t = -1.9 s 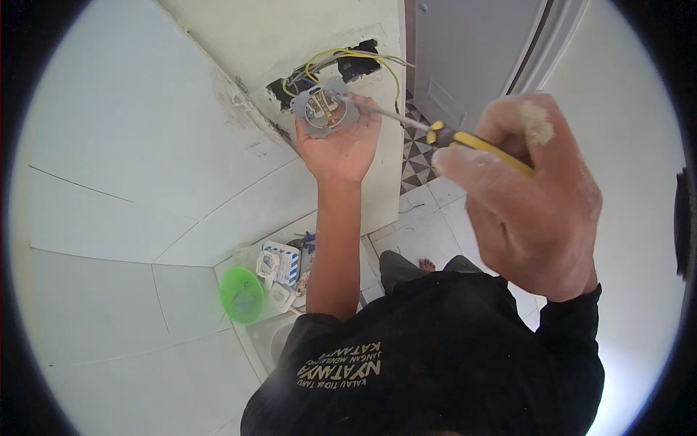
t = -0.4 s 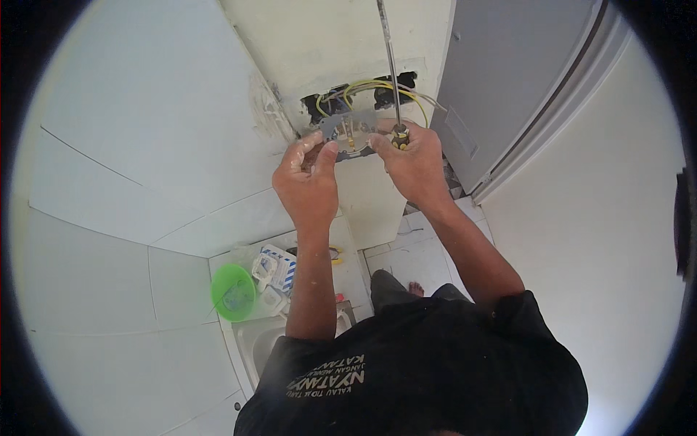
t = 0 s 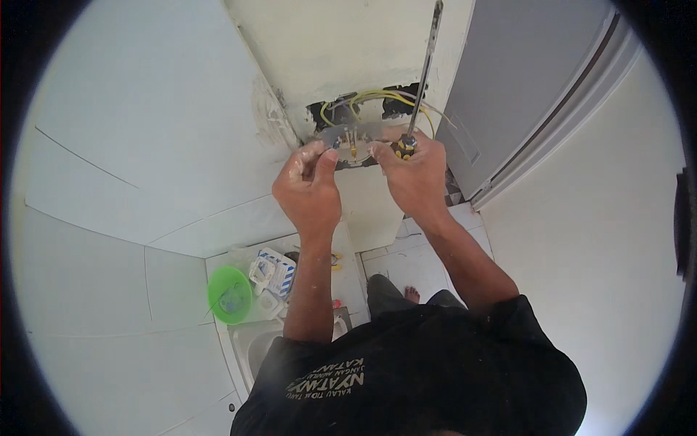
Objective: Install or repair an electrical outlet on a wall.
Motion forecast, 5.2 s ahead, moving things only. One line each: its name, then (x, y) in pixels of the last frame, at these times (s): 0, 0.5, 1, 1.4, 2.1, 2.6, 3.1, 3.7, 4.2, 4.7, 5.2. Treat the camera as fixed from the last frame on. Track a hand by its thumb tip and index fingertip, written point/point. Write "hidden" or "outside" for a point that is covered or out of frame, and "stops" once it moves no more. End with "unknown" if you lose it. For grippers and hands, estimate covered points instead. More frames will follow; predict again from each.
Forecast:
grey electrical socket mechanism: (353, 146) (341, 138) (342, 137) (342, 140) (341, 133) (341, 133) (336, 134) (331, 133) (328, 136) (335, 135) (342, 134)
yellow and black screwdriver: (409, 135) (409, 130) (410, 134) (408, 141) (399, 127) (395, 128) (376, 131) (365, 130) (371, 133) (393, 124) (404, 123)
left hand: (331, 151)/(324, 146) (319, 151)/(309, 148) (322, 151)/(312, 145) (322, 154)/(312, 147) (318, 155)/(306, 113) (320, 154)/(313, 118) (302, 134)/(294, 129) (321, 149)/(303, 124) (315, 147)/(295, 134) (325, 141)/(306, 131) (326, 137)/(316, 126)
right hand: (374, 147)/(376, 141) (365, 137)/(368, 133) (362, 141)/(365, 128) (362, 142)/(365, 127) (365, 135)/(367, 123) (364, 137)/(364, 126) (356, 137)/(355, 126) (348, 136)/(350, 126) (350, 138)/(352, 125) (358, 135)/(361, 124) (362, 134)/(366, 126)

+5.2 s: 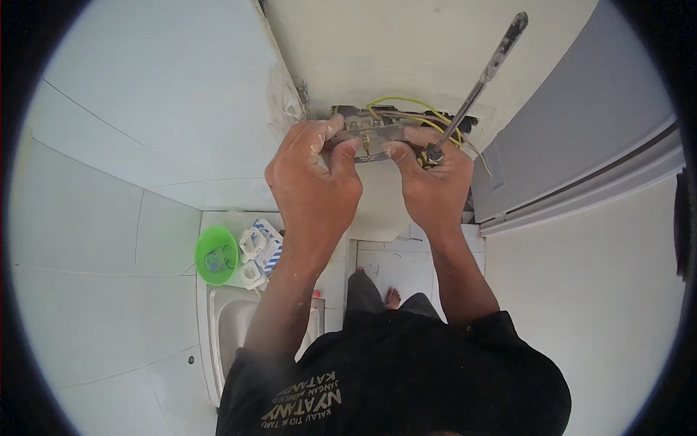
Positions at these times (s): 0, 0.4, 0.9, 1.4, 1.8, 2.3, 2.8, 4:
yellow and black screwdriver: (438, 147) (477, 110) (449, 112) (440, 133) (420, 162) (427, 184) (427, 161) (425, 157)
left hand: (349, 139)/(341, 123) (352, 138)/(344, 118) (345, 136)/(339, 117) (345, 133)/(337, 116) (344, 135)/(337, 123) (345, 132)/(333, 116) (344, 142)/(339, 119) (336, 147)/(326, 141)
right hand: (389, 144)/(397, 136) (437, 106)/(442, 80) (430, 118)/(450, 125) (448, 137)/(441, 116) (436, 145)/(433, 126) (421, 166)/(428, 143) (391, 142)/(402, 137) (387, 144)/(394, 143)

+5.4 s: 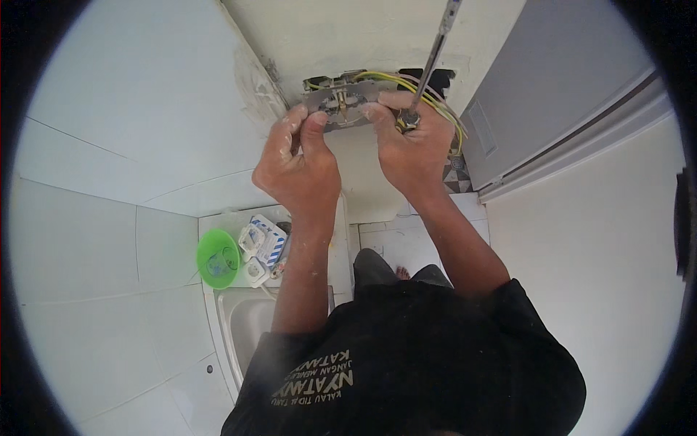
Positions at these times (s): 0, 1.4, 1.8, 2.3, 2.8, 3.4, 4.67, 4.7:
yellow and black screwdriver: (412, 111) (411, 106) (475, 109) (406, 112) (425, 82) (425, 74) (417, 70) (415, 74)
yellow and grey wire bundle: (401, 81) (401, 81) (404, 88) (393, 82) (394, 85) (387, 81) (397, 78) (396, 79)
left hand: (315, 114)/(305, 110) (314, 110)/(296, 129) (314, 112)/(295, 129) (324, 108)/(301, 127) (320, 110)/(300, 125) stops
right hand: (370, 109)/(377, 103) (378, 112)/(385, 111) (426, 115)/(425, 104) (423, 109)/(400, 92) (402, 92)/(419, 85) (399, 78)/(418, 73) (425, 83)/(431, 75) (425, 83)/(430, 76)

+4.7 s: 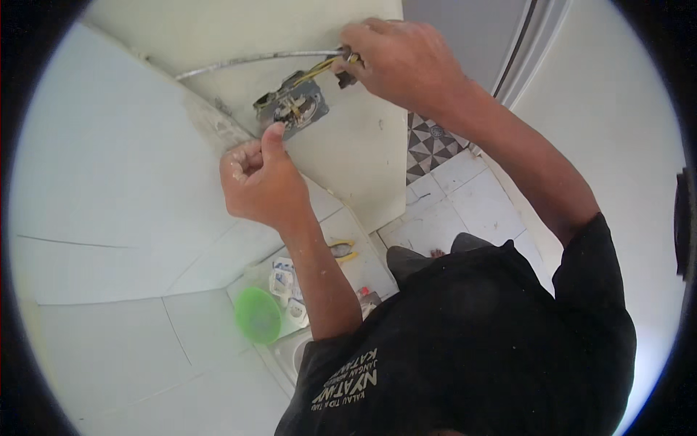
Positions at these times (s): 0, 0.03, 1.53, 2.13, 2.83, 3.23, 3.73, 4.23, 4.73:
grey electrical socket mechanism: (293, 109) (292, 110) (303, 115) (285, 93) (285, 96) (284, 102) (284, 100) (286, 104) (285, 107)
yellow and black screwdriver: (340, 52) (340, 56) (362, 91) (331, 59) (328, 62) (326, 73) stops
yellow and grey wire bundle: (325, 65) (324, 66) (348, 56) stops
left hand: (275, 127)/(263, 149) (274, 128)/(263, 150) (279, 135)/(268, 154) (267, 112)/(252, 135) (266, 101)/(247, 138) (271, 117)/(246, 146) (269, 114)/(249, 144) (262, 110)/(249, 144) (250, 101)/(237, 143)
right hand: (351, 59)/(353, 50) (352, 59)/(352, 51) (328, 107)/(344, 101) (305, 80)/(322, 73) (303, 74)/(333, 73) (300, 86)/(330, 80) (298, 82)/(324, 81) (290, 82)/(318, 79) (293, 71)/(322, 76)

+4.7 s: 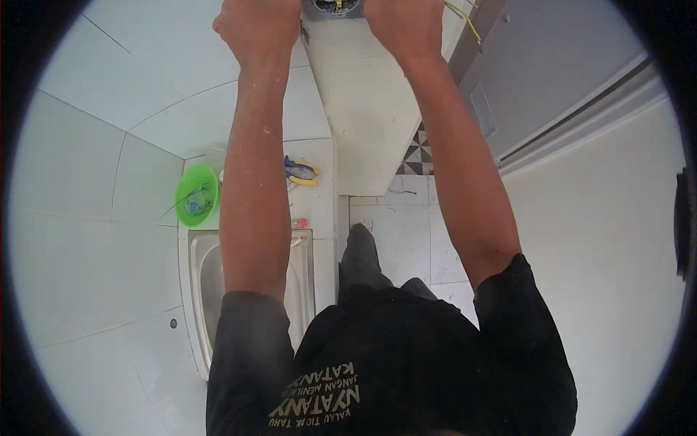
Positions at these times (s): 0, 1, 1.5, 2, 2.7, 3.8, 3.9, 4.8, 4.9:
grey electrical socket mechanism: (334, 7) outside (347, 1) stops
yellow and black screwdriver: outside outside (464, 37) outside (459, 16) (402, 17) (404, 22) outside outside
left hand: outside/(276, 11) outside/(289, 18) (324, 14)/outside (327, 13)/outside (327, 17)/outside (327, 7)/outside (330, 6)/outside (327, 12)/outside (327, 10)/outside
right hand: outside/(382, 2) outside/(384, 0) (462, 53)/(453, 37) (537, 23)/outside (514, 62)/(453, 7) (448, 57)/(420, 25) (437, 43)/(415, 12) (414, 12)/outside (421, 27)/outside

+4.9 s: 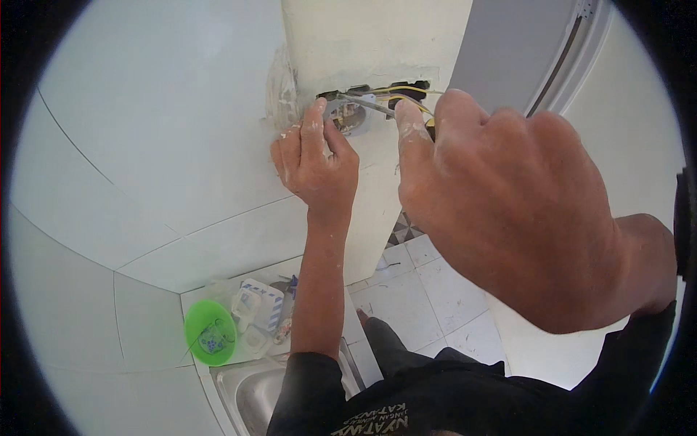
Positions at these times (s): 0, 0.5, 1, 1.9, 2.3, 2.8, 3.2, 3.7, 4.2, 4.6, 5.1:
grey electrical socket mechanism: (347, 114) (353, 109) (342, 119) (327, 113) (329, 121) (325, 113) (325, 118) (330, 108) (336, 112) (335, 121) (329, 115)
yellow and black screwdriver: (399, 116) (418, 114) (500, 165) (373, 107) (376, 116) (370, 107) (382, 117) (385, 99) (386, 92) hidden hidden
left hand: (322, 124)/(322, 101) (327, 118)/(328, 97) (351, 144)/(319, 110) (325, 141)/(310, 109) (327, 146)/(308, 112) (321, 141)/(306, 103) (324, 142)/(305, 102) (319, 142)/(308, 92) (345, 126)/(304, 93) (340, 134)/(307, 95) (315, 132)/(304, 102)
right hand: (464, 159)/(443, 121) (469, 150)/(436, 116) (517, 185)/(500, 155) (352, 106)/(368, 117) (354, 113)/(365, 121) (351, 107)/(362, 110) (353, 116)/(366, 122) (348, 104)/(367, 111) (353, 89)/(371, 104) (354, 101)/(367, 108) (352, 96)/(370, 100)

